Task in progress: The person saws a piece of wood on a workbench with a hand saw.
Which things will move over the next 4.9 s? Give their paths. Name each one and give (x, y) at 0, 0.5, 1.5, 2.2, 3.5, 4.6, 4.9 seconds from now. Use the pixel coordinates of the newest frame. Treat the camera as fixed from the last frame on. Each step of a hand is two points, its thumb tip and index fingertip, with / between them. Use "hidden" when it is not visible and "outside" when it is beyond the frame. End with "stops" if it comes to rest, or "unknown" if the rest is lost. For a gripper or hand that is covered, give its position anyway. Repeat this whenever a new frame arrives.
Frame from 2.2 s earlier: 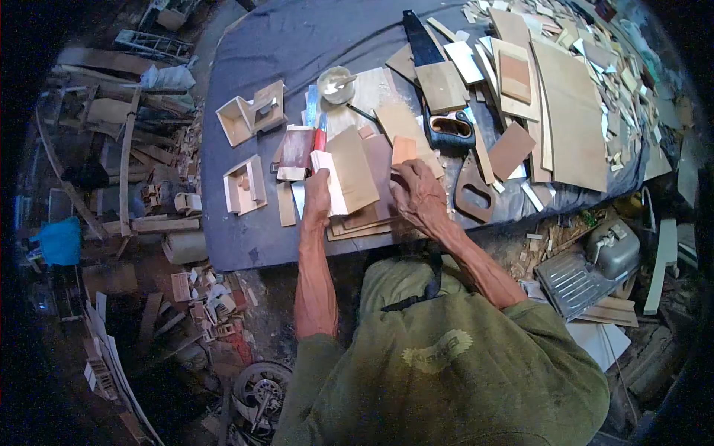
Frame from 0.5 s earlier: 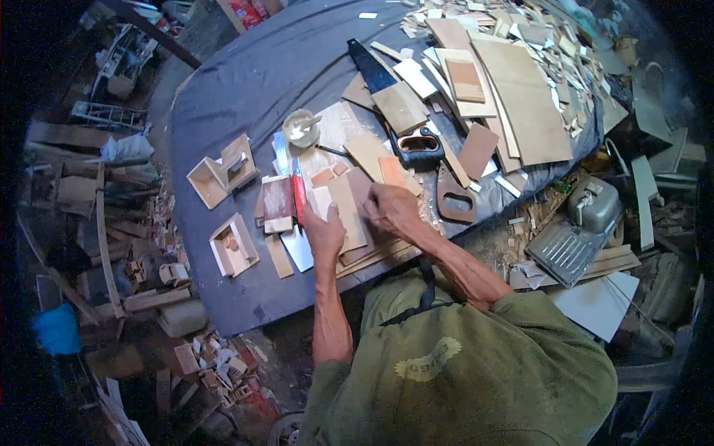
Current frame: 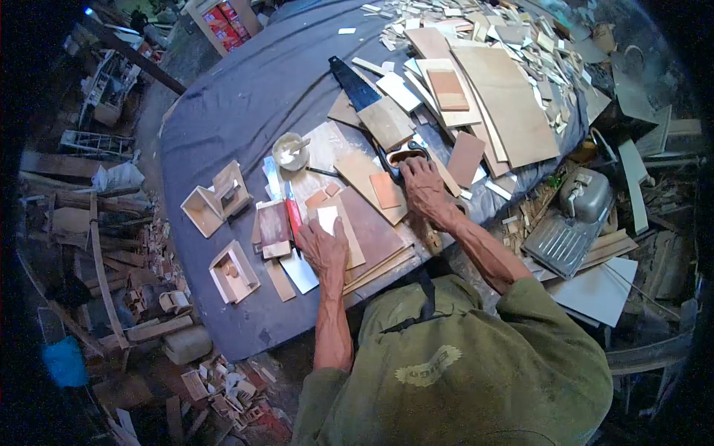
blue hand saw with orange and black handle: (371, 109) (375, 105) (467, 82) (466, 85) (467, 92) stops
weathered grey-tan plywood board: (386, 122) (386, 122) (419, 115) (401, 133) stops
small dark brown wood piece: hidden hidden (369, 96) (369, 96) (363, 97) (379, 160) (379, 160)
left hand: (338, 221)/(315, 221) (378, 173)/(366, 167) (411, 97)/(403, 102) (391, 129)/(383, 123) (367, 91)/(353, 90) (370, 180)/(357, 175) (375, 191)/(346, 180)
right hand: (410, 184)/(404, 165) (408, 170)/(408, 157) (504, 117)/(503, 120) (507, 118)/(504, 121) (511, 130)/(513, 151) (406, 167)/(410, 163) (423, 174)/(425, 178)

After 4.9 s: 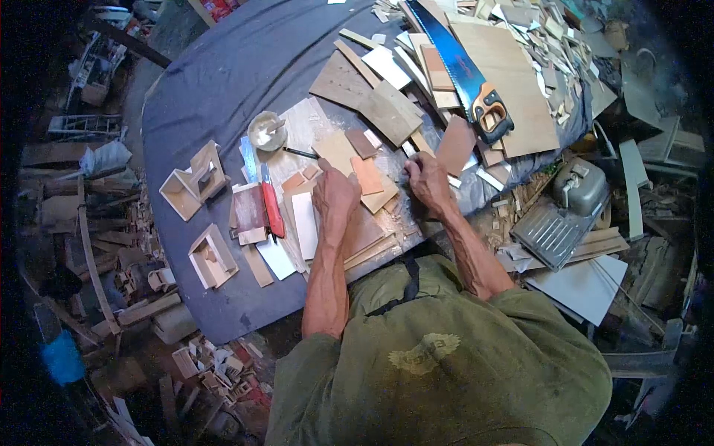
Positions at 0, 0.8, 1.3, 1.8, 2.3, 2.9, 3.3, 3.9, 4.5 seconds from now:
stack of narrow white wood strips: (305, 224) (305, 224) (305, 224) (305, 224) (305, 224) (305, 224) (305, 224) (305, 224) (290, 225)
long pale plywood board: (349, 166) (355, 126) (353, 136) stops
small square pinkish wood block: hidden hidden hidden hidden (380, 167) (384, 175) (389, 177) (339, 212) (346, 207)
left hand: (354, 177)/(323, 164) (345, 126)/(315, 122) (348, 145)/(329, 136) (342, 159)/(328, 147) (309, 225)/(287, 211) (318, 228)/(284, 212) (311, 225)/(285, 213) (313, 233)/(277, 223) (300, 231)/(288, 222)
right hand: (408, 160)/(411, 164) (410, 170)/(411, 170) (400, 180)/(398, 178) (398, 178)/(396, 168) (382, 179)/(390, 160) (383, 185)/(396, 170) (387, 188)/(398, 165) (348, 223)/(335, 203) (355, 218)/(343, 199)

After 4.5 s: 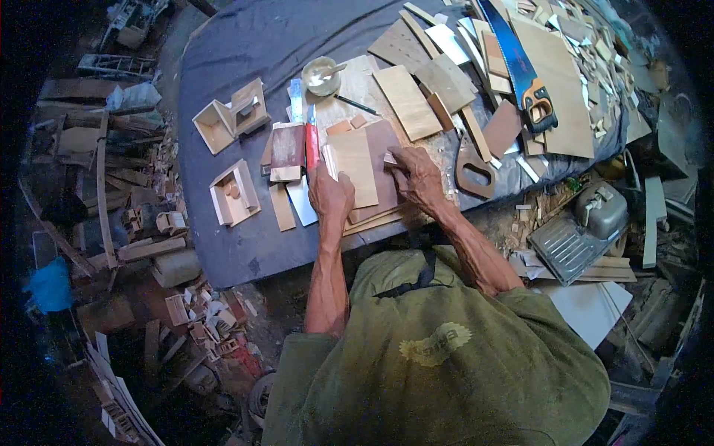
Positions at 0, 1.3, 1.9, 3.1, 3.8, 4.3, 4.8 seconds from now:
blue hand saw with orange and black handle: (519, 66) (519, 66) (519, 66) (519, 66) (515, 60) (524, 61) (556, 78)
small square pinkish wood block: (392, 159) (385, 144) (393, 137) stops
left hand: (340, 174)/(329, 164) (327, 168)/(323, 164) (326, 168)/(326, 166) (325, 170)/(326, 167) (434, 103)/(423, 91) (495, 81)/(482, 78) (506, 64)/(496, 74)
right hand: (399, 171)/(392, 149) (386, 153)/(390, 136) (486, 139)/(488, 138) (458, 101)/(467, 90) (544, 109)/(552, 107) (554, 106)/(556, 110) (571, 124)/(572, 125)

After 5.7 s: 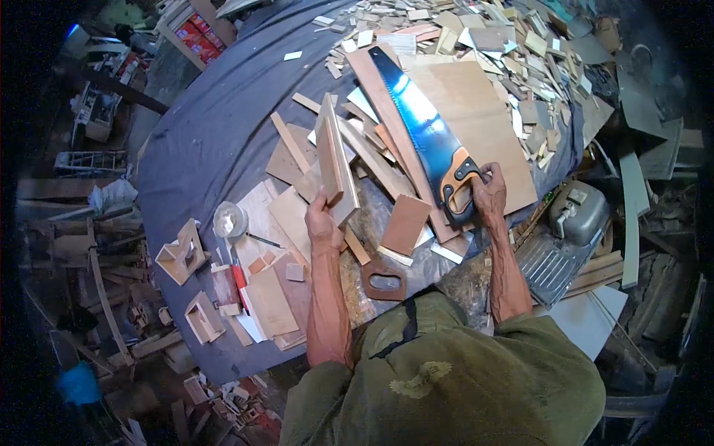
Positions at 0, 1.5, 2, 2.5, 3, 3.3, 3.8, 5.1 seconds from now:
large pale plywood panel: (340, 162) (339, 194) (365, 175) stops
small tan plywood panel with a brown face: (329, 159) (304, 211) (286, 224) (293, 234) (314, 269) (306, 287) (313, 300) (282, 321)
left hand: (320, 189)/(334, 181) (300, 220)/(311, 206) (268, 238)/(294, 206) (297, 257)/(306, 221) (308, 288)/(319, 270) (288, 295)/(290, 285) (240, 316)/(236, 308) (248, 328)/(252, 324)
right hand: (474, 176)/(481, 172) (362, 212)/(355, 201) (389, 191)/(387, 178) (382, 188)/(390, 169) (319, 254)/(322, 242) (322, 283)/(328, 265) (322, 298)/(326, 285) (289, 334)/(279, 301)

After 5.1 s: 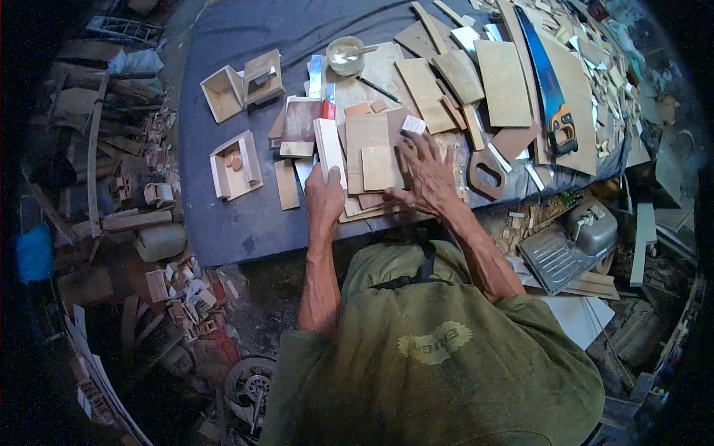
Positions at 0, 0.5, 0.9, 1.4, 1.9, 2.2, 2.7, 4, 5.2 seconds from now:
stack of narrow white wood strips: (329, 152) (329, 153) (329, 153) (323, 153) (327, 148) (329, 147) (327, 147) (331, 144) (360, 150)
rectangular tan plywood panel: (365, 142) (365, 142) (365, 142) (367, 149) (366, 156) (369, 159) (371, 160) (376, 133) (376, 133)
left hand: (334, 168)/(334, 169) (333, 167)/(335, 167) (332, 166)/(333, 169) (327, 165)/(334, 166) (331, 161)/(333, 166) (333, 160)/(335, 165) (332, 160)/(336, 158) (335, 164)/(330, 160) (365, 175)/(358, 166)
right hand: (389, 189)/(401, 142) (373, 191)/(370, 159) (379, 192)/(375, 155) (365, 183)/(395, 155) (368, 174)/(390, 155) (378, 177)/(397, 155) (388, 177)/(401, 158) (411, 167)/(409, 159) (418, 167)/(400, 149)

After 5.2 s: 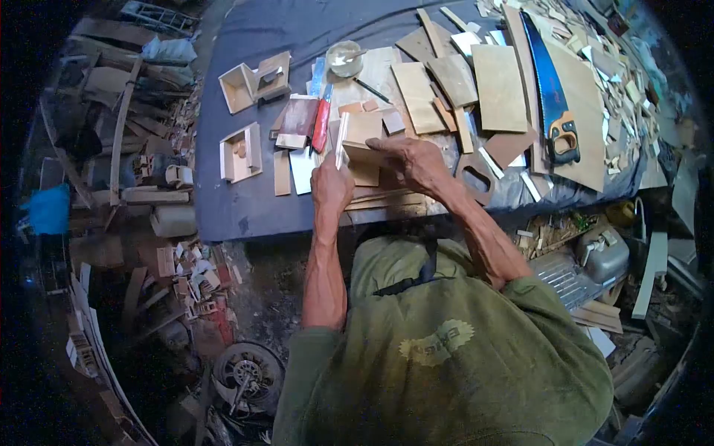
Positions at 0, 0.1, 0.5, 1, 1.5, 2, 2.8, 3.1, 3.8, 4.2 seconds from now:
small tan plywood panel with a brown face: (375, 156) (371, 161) (368, 162) (366, 162) (370, 161) (374, 165) (376, 164) (374, 165) (376, 162) (399, 151)
right hand: (392, 162)/(374, 142) (391, 166)/(371, 146) (396, 165)/(363, 147) (390, 173)/(365, 148) (386, 165)/(370, 141) (381, 182)/(379, 140) (382, 188)/(374, 147) (382, 183)/(370, 152) (381, 184)/(373, 152) (399, 176)/(408, 141)

